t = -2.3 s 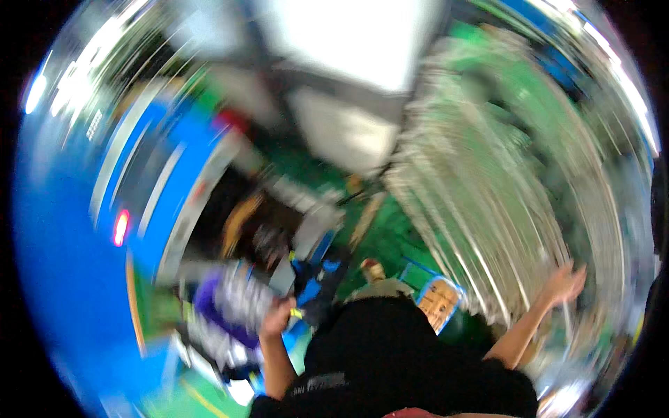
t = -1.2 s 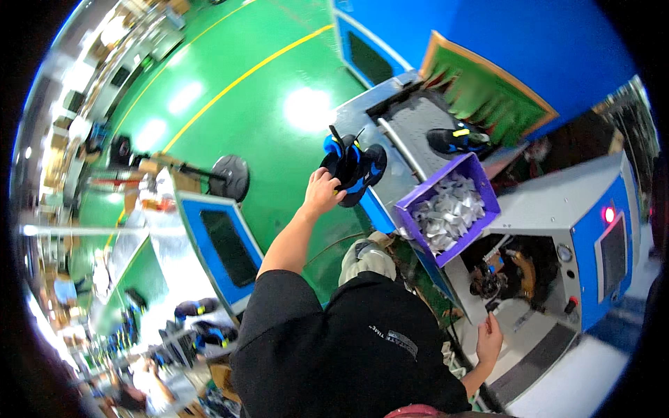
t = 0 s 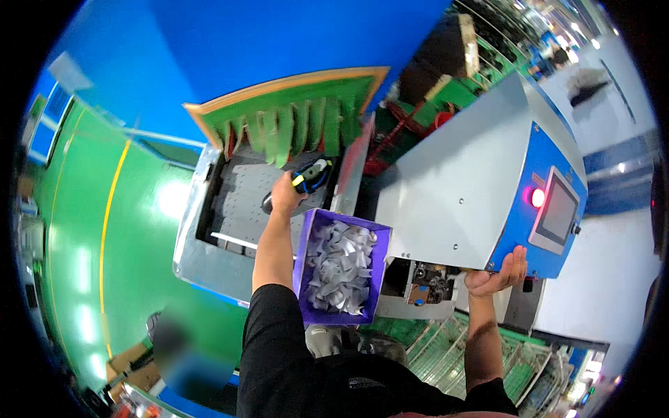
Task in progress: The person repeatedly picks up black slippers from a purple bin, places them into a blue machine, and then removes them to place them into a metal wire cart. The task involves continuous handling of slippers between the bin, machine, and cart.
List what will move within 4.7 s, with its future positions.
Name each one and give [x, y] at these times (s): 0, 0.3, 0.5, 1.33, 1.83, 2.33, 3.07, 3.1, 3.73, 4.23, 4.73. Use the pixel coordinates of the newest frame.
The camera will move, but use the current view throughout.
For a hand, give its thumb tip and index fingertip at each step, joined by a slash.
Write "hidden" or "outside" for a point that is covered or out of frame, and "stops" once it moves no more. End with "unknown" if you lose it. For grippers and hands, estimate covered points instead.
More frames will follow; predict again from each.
black and blue shoe: [303, 181] [295, 192] [304, 262] [453, 355] [471, 314] [453, 291] [418, 355] [412, 354] [402, 330] [421, 328] [318, 290]
green shoe last: hidden hidden hidden hidden hidden hidden [441, 303] [441, 303] [442, 299] [551, 374] hidden
small white paper strip: hidden hidden hidden hidden [388, 313] [348, 284] hidden hidden hidden hidden hidden
left hand: [304, 197]/[292, 175] [290, 211]/[278, 194] [301, 274]/[293, 252] [429, 331]/[414, 328] [390, 316]/[381, 312] [354, 289]/[344, 273] [415, 328]/[411, 343] [417, 334]/[413, 347] [422, 326]/[411, 332] [433, 332]/[416, 328] [290, 335]/[287, 331]
right hand: [486, 273]/[511, 253] [486, 271]/[504, 252] [409, 317]/[441, 280] [447, 357]/[450, 321] [455, 307]/[484, 280] [441, 290]/[464, 266] [423, 365]/[442, 341] [433, 356]/[447, 336] [440, 307]/[439, 287] [543, 382]/[553, 370] [538, 364]/[537, 359]

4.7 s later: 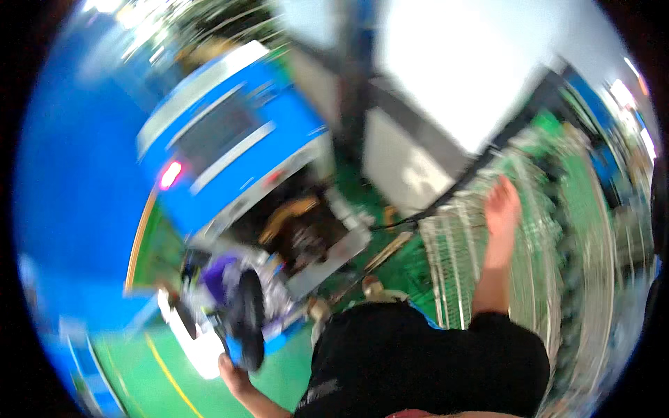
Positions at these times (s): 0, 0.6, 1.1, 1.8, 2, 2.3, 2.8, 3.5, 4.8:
black and blue shoe: [247, 319] [214, 350] stops
black and blue shoe: [188, 276] [188, 276] [186, 291] [287, 285] [322, 298] [346, 287] [321, 245] [311, 234] [357, 290]
green shoe last: hidden hidden hidden [266, 291] [298, 300] [318, 283] hidden hidden [564, 202]
left hand: [225, 357]/[231, 356] [216, 300]/[208, 306] [187, 296]/[191, 293] [241, 310]/[222, 314] [318, 319]/[303, 302] [328, 316]/[327, 324] [310, 278]/[317, 282] [306, 283]/[315, 285] [331, 270]/[340, 276]
right hand: [506, 182]/[501, 177] [225, 220]/[213, 198] [229, 229]/[220, 203] [288, 288]/[281, 256] [320, 283]/[316, 288] [350, 276]/[347, 276] [310, 246]/[305, 208] [306, 240]/[298, 210] [559, 216]/[553, 199]

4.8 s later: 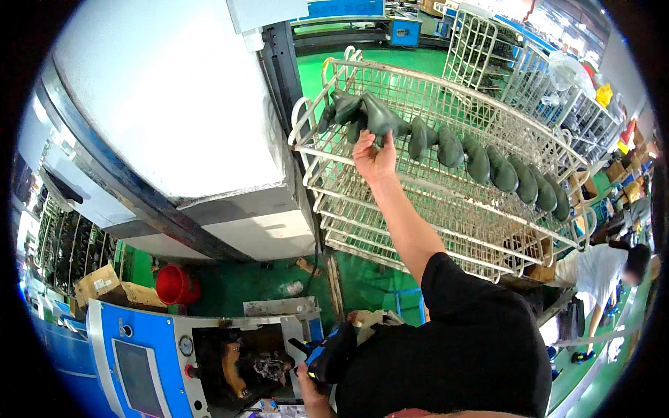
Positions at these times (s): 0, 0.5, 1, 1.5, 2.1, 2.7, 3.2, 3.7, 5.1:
black and blue shoe: [330, 355] outside outside outside hidden hidden hidden hidden hidden
black and blue shoe: outside outside outside outside outside outside outside [283, 407] [273, 382]
green shoe last: hidden hidden hidden hidden hidden hidden outside hidden [272, 385]
left hand: [299, 365]/[313, 358] outside outside outside outside outside outside [291, 404]/[299, 404] [303, 408]/[299, 407]
right hand: [389, 131]/[368, 130] [383, 115]/[372, 113] [241, 301]/[239, 297] [234, 386]/[224, 380] outside outside/[190, 412] outside [291, 405]/[256, 380] [278, 374]/[253, 351]

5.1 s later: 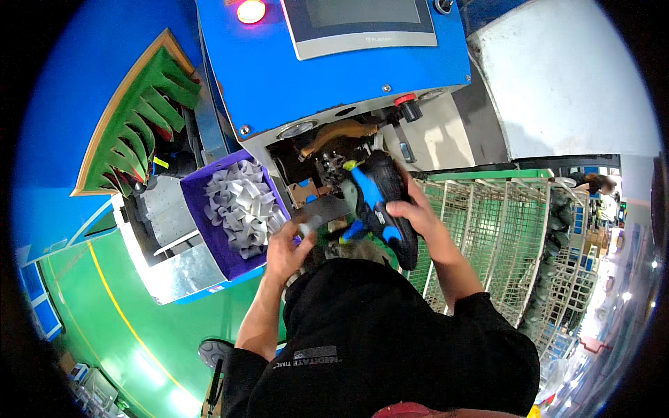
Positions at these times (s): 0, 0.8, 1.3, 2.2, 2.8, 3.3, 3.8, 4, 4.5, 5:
black and blue shoe: [383, 207] [354, 177] [371, 234] [318, 227] [263, 269] [164, 278] [165, 286] stops
black and blue shoe: [172, 162] [172, 162] [172, 162] [172, 162] [172, 162] [172, 162] [161, 186] [138, 215] [215, 301] [397, 272]
green shoe last: [349, 195] [353, 180] [355, 171] [544, 252] hidden hidden hidden hidden hidden hidden
green shoe last: hidden hidden hidden hidden hidden hidden hidden [153, 193] [231, 227] hidden
small white paper strip: [308, 226] [249, 227] hidden hidden hidden hidden hidden hidden hidden hidden
left hand: [313, 236]/[303, 228] [256, 231]/[252, 233] [343, 215]/[370, 241] [292, 206]/[294, 213] [214, 297]/[222, 288] [188, 281]/[176, 282] [177, 176]/[169, 186] [163, 210]/[161, 212] [278, 257]/[227, 254] [338, 233]/[343, 231]
right hand: [390, 208]/[390, 163] [346, 172]/[368, 129] [375, 258]/[387, 216] [533, 279]/[531, 259] [545, 248]/[543, 242] [363, 124]/[361, 90] [309, 131]/[317, 79] [311, 133]/[319, 83] [270, 260]/[271, 184] [393, 242]/[371, 213]

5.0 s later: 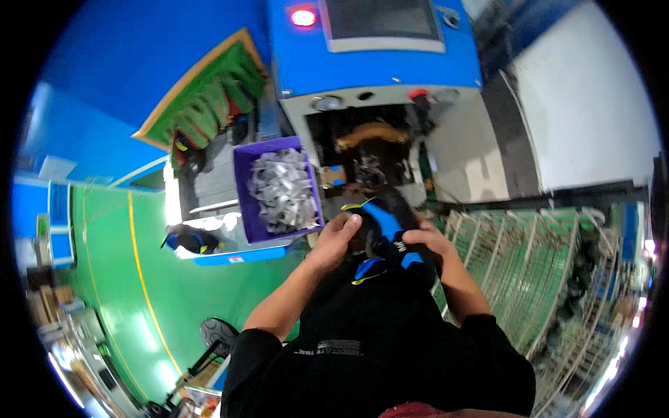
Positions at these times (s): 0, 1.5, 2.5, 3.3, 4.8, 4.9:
black and blue shoe: [392, 238] [379, 203] [413, 264] [367, 232] [224, 218] [224, 218]
black and blue shoe: [191, 157] [191, 157] hidden hidden [190, 167] [193, 172]
green shoe last: hidden [387, 163] [501, 281] [564, 333] hidden hidden
left hand: [355, 214]/[363, 219] [360, 201]/[378, 226] [392, 234]/[381, 236] [351, 206]/[346, 207] [192, 182]/[201, 174] [195, 189]/[204, 179]
right hand: [405, 236]/[392, 209] [384, 238]/[402, 203] [478, 292]/[476, 301] [556, 343]/[561, 329] [323, 112]/[330, 79] [317, 120]/[324, 86]

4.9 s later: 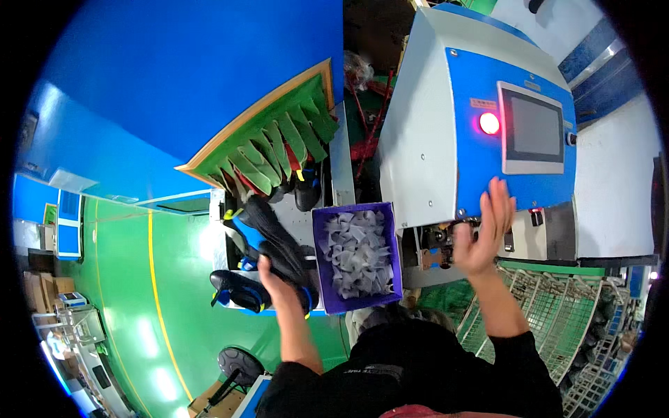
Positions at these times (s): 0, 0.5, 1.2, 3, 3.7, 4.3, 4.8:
black and blue shoe: [302, 294] [302, 294] [302, 294] [424, 317] [446, 310] [274, 284] [268, 290]
black and blue shoe: [268, 236] [467, 324] [497, 298] hidden hidden [300, 281] [291, 290]
green shoe last: hidden [415, 297] [464, 274] [460, 266] [573, 379] hidden hidden
left hand: [264, 252]/[272, 238] [436, 329]/[433, 316] [453, 293]/[439, 287] [433, 304]/[427, 303] [446, 310]/[440, 297] [304, 306]/[295, 307] [307, 311]/[296, 306]
right hand: [463, 232]/[483, 203] [468, 300]/[449, 296] [492, 295]/[500, 262] [466, 290]/[468, 270] [562, 404]/[565, 395] [573, 287]/[568, 279] [516, 271]/[514, 258]

